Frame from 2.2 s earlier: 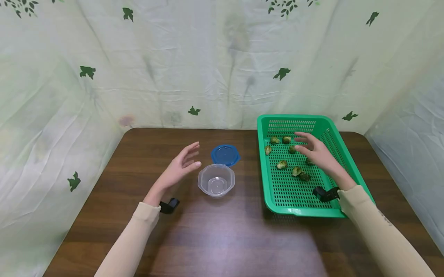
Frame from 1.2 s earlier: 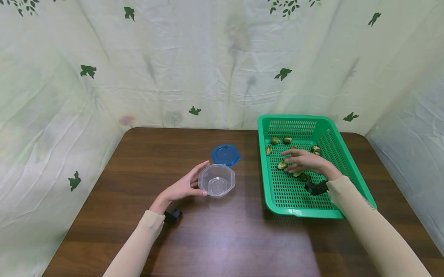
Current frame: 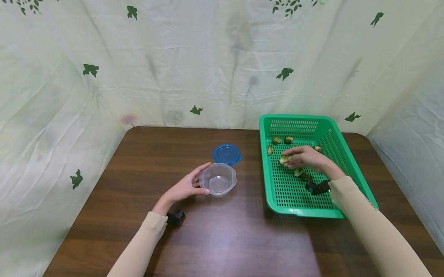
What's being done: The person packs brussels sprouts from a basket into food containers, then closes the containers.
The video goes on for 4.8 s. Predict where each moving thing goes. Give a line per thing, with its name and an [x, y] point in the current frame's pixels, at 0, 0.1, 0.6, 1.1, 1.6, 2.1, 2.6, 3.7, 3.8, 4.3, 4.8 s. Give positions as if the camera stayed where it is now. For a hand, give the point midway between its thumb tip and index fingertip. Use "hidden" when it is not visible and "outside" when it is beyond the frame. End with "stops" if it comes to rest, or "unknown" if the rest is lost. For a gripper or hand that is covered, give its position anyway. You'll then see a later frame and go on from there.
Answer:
pale green brussels sprout: [284, 160] [284, 158] [283, 153] [271, 152] [254, 154] [236, 157] [225, 161] [217, 172] [217, 172] [216, 176] [216, 176]
right hand: [280, 157] [280, 155] [278, 150] [266, 149] [249, 150] [230, 155] [219, 158] [211, 169] [211, 170] [210, 171] [214, 167]

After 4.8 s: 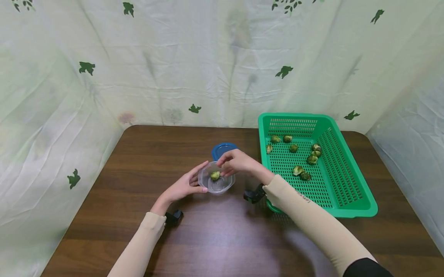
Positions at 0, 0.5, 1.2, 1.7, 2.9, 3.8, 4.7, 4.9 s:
cut green brussels sprout: [298, 170] [298, 170] [298, 170] [298, 170] [297, 170] [295, 168] [290, 157] [286, 155]
right hand: [213, 167] [225, 158] [259, 147] [281, 149] [292, 164] [289, 165] [285, 154] [281, 152]

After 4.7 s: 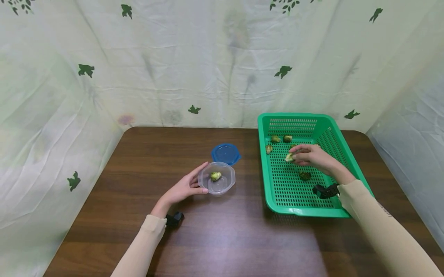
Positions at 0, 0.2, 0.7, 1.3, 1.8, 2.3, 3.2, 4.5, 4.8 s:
cut green brussels sprout: [289, 157] [285, 155] [272, 153] [258, 154] [242, 156] [229, 161] [220, 172] [221, 185] [221, 185]
right hand: [285, 154] [281, 152] [268, 150] [253, 151] [236, 154] [225, 159] [215, 169] [223, 162] [232, 156]

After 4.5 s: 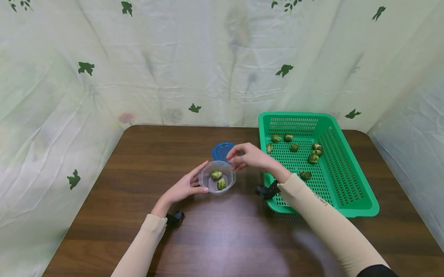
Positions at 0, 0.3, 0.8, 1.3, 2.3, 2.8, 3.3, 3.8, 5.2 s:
dark green brussels sprout: [305, 175] [305, 175] [305, 175] [305, 175] [305, 175] [305, 175] [305, 174] [305, 168] [279, 156]
right hand: [223, 161] [233, 155] [255, 150] [278, 153] [299, 163] [297, 169] [297, 171] [297, 165] [273, 155]

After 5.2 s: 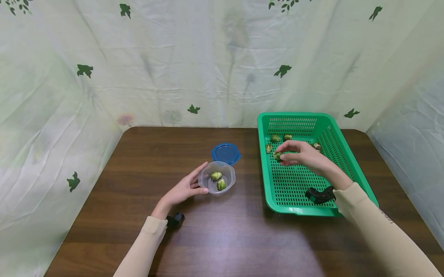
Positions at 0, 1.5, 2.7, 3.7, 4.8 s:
dark green brussels sprout: [278, 155] [229, 163] [211, 183] stops
right hand: [272, 155] [222, 161] [210, 173] [232, 158] [270, 141]

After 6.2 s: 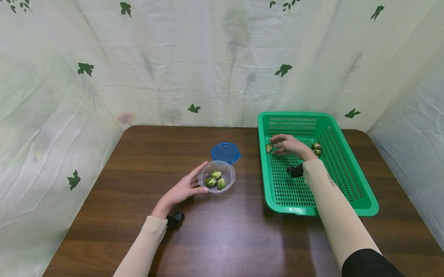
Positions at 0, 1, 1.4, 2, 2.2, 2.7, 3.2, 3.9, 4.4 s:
yellowish brussels sprout: [269, 148] [271, 148] [276, 145] [280, 145] [280, 145] [283, 141] [281, 140] [278, 140] [267, 144]
right hand: [266, 143] [268, 145] [269, 143] [274, 144] [274, 144] [276, 139] [275, 138] [273, 137] [263, 140]

